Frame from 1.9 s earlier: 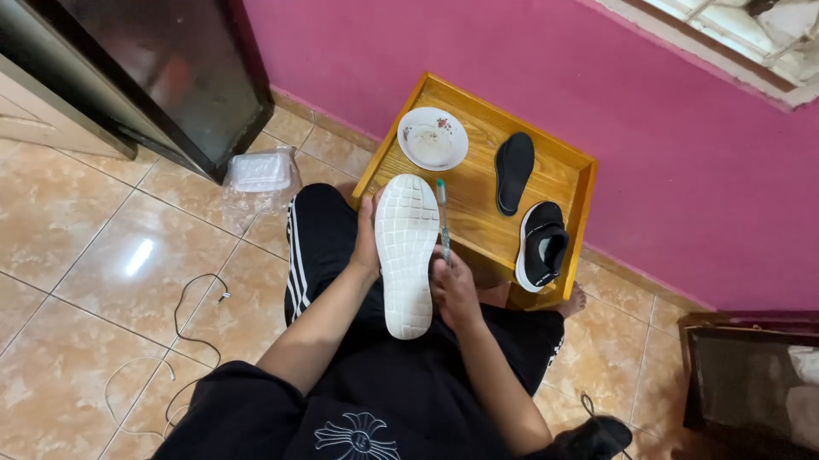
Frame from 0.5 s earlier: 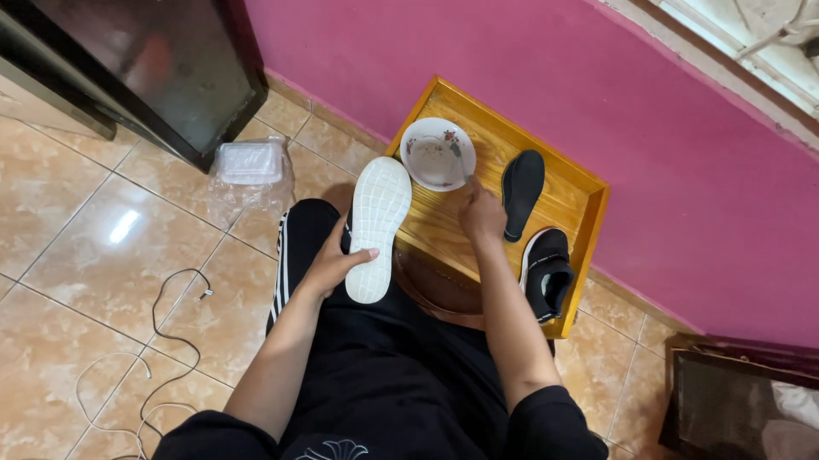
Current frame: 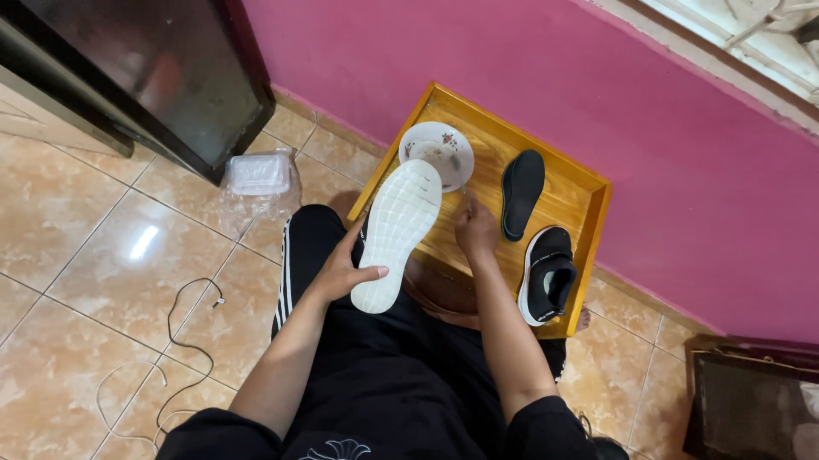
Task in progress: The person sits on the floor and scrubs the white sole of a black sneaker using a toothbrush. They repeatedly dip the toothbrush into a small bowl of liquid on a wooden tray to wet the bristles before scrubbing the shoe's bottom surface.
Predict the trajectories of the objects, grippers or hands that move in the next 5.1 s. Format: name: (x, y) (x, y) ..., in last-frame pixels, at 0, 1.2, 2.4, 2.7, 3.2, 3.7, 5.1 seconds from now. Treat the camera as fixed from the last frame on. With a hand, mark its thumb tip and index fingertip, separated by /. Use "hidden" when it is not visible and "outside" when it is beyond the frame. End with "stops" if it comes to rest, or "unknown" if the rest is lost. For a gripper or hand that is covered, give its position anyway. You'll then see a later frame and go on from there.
black sneaker with white sole: (395, 236) (432, 259) (450, 287) (445, 279) (443, 270) (429, 256) (442, 248)
teal toothbrush: (461, 187) (518, 272) (522, 269) (511, 279) (507, 283) (515, 281) (473, 276)
left hand: (389, 275)/(372, 217) (430, 284)/(417, 224) (446, 320)/(438, 249) (435, 308)/(430, 245) (424, 307)/(435, 241) (408, 294)/(413, 228) (453, 297)/(414, 231)
right hand: (464, 214)/(468, 197) (521, 309)/(524, 282) (530, 301)/(525, 282) (521, 311)/(515, 292) (528, 320)/(518, 299) (531, 319)/(520, 298) (482, 315)/(472, 311)

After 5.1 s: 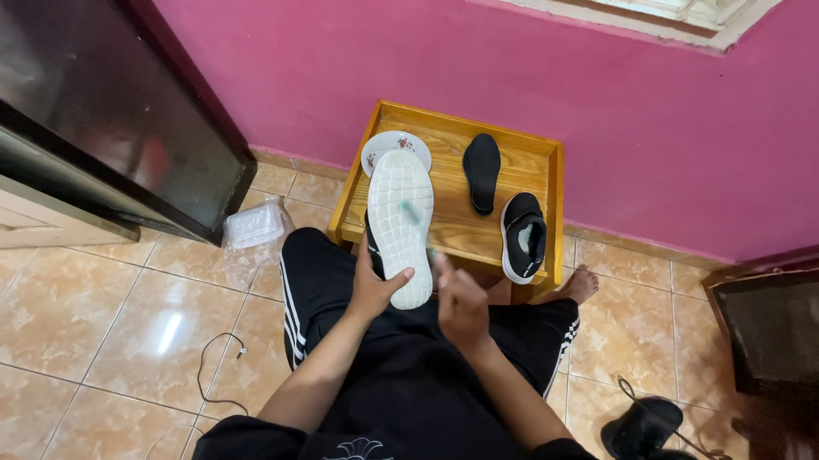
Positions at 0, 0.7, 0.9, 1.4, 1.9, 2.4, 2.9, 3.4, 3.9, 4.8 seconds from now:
black sneaker with white sole: (399, 230) (389, 227) (389, 228) (389, 226) (390, 225) (386, 225) (390, 224) (385, 222) (395, 220) (380, 226)
teal toothbrush: (426, 243) (428, 235) (425, 233) (400, 241) (387, 253) (395, 252) (417, 243) (460, 238) (461, 243) (427, 237)
left hand: (418, 270)/(373, 222) (411, 262)/(359, 231) (413, 263)/(358, 234) (413, 265)/(361, 235) (415, 262)/(363, 235) (410, 259)/(358, 233) (411, 258)/(361, 227) (401, 250)/(351, 218) (403, 256)/(359, 213) (379, 257)/(339, 212)
right hand: (443, 276)/(434, 275) (438, 278)/(436, 247) (437, 272)/(436, 241) (415, 280)/(404, 271) (409, 291)/(397, 263) (414, 286)/(403, 263) (432, 275)/(422, 287) (464, 266)/(465, 242) (467, 273)/(468, 250) (446, 266)/(443, 234)

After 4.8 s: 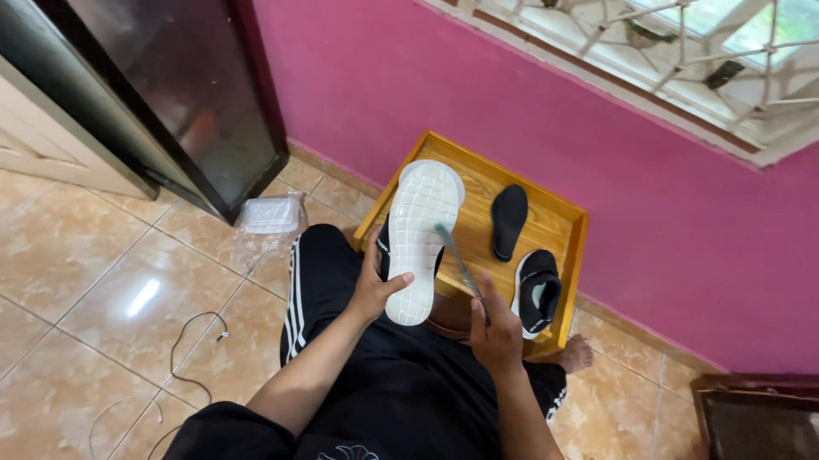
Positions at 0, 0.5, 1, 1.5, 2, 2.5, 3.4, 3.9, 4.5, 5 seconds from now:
black sneaker with white sole: (416, 245) (411, 245) (409, 246) (416, 251) (415, 257) (421, 260) (420, 264) stops
teal toothbrush: (463, 268) (453, 260) (444, 251) (454, 256) (453, 264) (462, 251) (460, 255) (463, 263) (457, 278) (455, 272)
left hand: (408, 276)/(379, 222) (408, 270)/(380, 224) (407, 271)/(381, 226) (411, 279)/(392, 225) (410, 281)/(391, 227) (414, 284)/(407, 243) (412, 288)/(404, 242) (412, 285)/(404, 245) (413, 286)/(396, 233) (418, 284)/(411, 249)
right hand: (475, 301)/(481, 270) (464, 295)/(481, 262) (462, 291)/(451, 261) (465, 288)/(473, 265) (469, 307)/(464, 273) (480, 296)/(478, 265) (475, 301)/(474, 270) (472, 309)/(476, 278) (467, 319)/(471, 290) (471, 316)/(467, 284)

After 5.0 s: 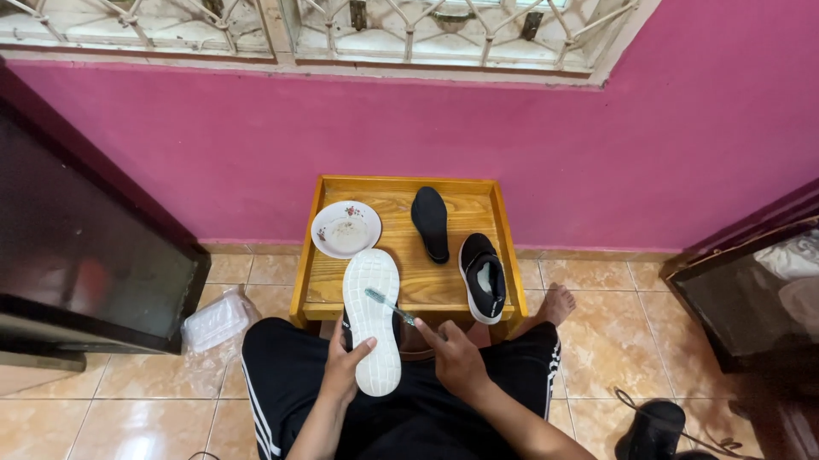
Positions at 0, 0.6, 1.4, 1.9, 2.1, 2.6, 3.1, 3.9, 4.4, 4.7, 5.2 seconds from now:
black sneaker with white sole: (372, 321) (373, 318) (378, 325) (371, 323) (374, 325) (371, 325) (381, 321) (387, 316) (364, 310) (365, 317) (370, 303)
teal toothbrush: (401, 313) (402, 310) (413, 311) (395, 318) (392, 323) (413, 310) (403, 322) (406, 319) (480, 263) (488, 265) (437, 296)
left hand: (373, 344)/(354, 310) (373, 341)/(356, 306) (377, 349)/(359, 311) (370, 346)/(356, 313) (372, 348)/(357, 310) (368, 345)/(354, 315) (385, 340)/(357, 309) (395, 344)/(363, 302) (372, 364)/(335, 305) (372, 387)/(331, 318) (379, 356)/(343, 298)
right hand: (437, 344)/(416, 320) (441, 341)/(419, 318) (439, 345)/(427, 321) (434, 346)/(412, 322) (432, 359)/(410, 331) (438, 346)/(428, 320) (436, 354)/(419, 335) (445, 341)/(419, 326) (492, 311)/(492, 288) (500, 309)/(500, 286) (468, 329)/(460, 315)

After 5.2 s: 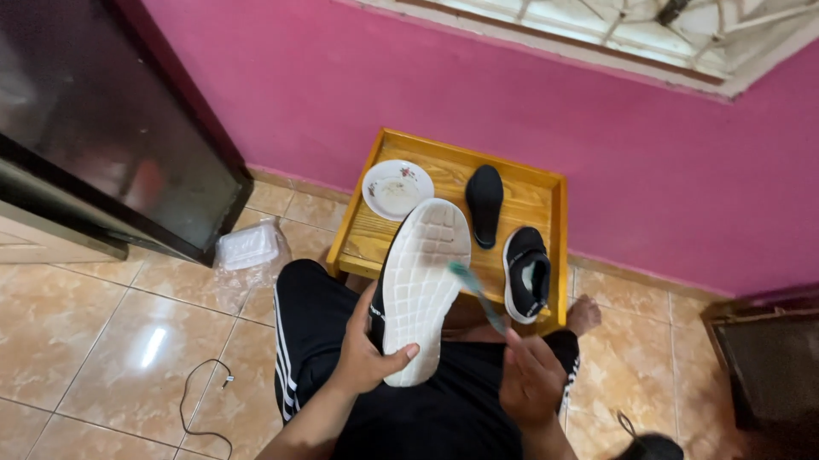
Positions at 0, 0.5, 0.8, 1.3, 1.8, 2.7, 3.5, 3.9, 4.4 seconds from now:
black sneaker with white sole: (417, 291) (399, 281) (376, 260) (393, 281) (416, 301) (412, 293) (401, 308) (399, 307) (396, 301)
teal toothbrush: (486, 304) (552, 266) (489, 264) (487, 292) (435, 330) (438, 311) (450, 287) (434, 304) (452, 278)
left hand: (413, 350)/(391, 278) (398, 329)/(376, 267) (392, 303)/(346, 252) (401, 327)/(362, 265) (412, 347)/(388, 273) (410, 333)/(380, 269) (393, 343)/(381, 272) (390, 346)/(383, 275) (385, 333)/(379, 269)
right hand: (510, 348)/(506, 331) (542, 328)/(552, 300) (486, 304)/(481, 292) (515, 338)/(503, 305) (471, 365)/(460, 341) (472, 345)/(459, 324) (492, 309)/(468, 295) (477, 328)/(456, 315) (476, 311)/(461, 295)

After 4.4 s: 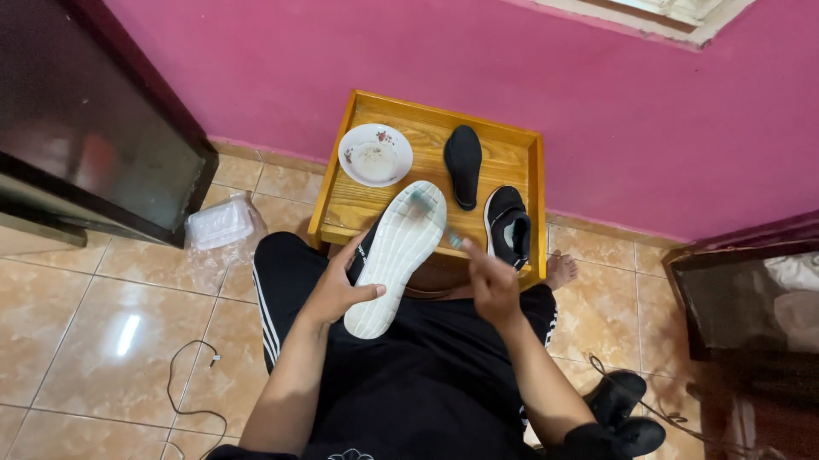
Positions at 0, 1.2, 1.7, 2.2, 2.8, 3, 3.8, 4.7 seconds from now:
black sneaker with white sole: (394, 258) (392, 256) (380, 235) (372, 224) (374, 227) (374, 226) (380, 230) (390, 212)
teal toothbrush: (448, 231) (436, 272) (445, 244) (395, 268) (407, 245) (387, 255) (420, 236) (459, 245)
left hand: (386, 289)/(374, 228) (387, 287)/(369, 226) (384, 272)/(351, 219) (396, 264)/(337, 228) (402, 265)/(344, 233) (400, 267)/(346, 233) (403, 272)/(351, 235) (386, 274)/(385, 221)
right hand: (473, 261)/(459, 247) (472, 293)/(456, 280) (464, 288)/(459, 264) (422, 308)/(411, 286) (423, 286)/(416, 261) (407, 289)/(399, 293) (439, 278)/(432, 255) (486, 283)/(475, 263)

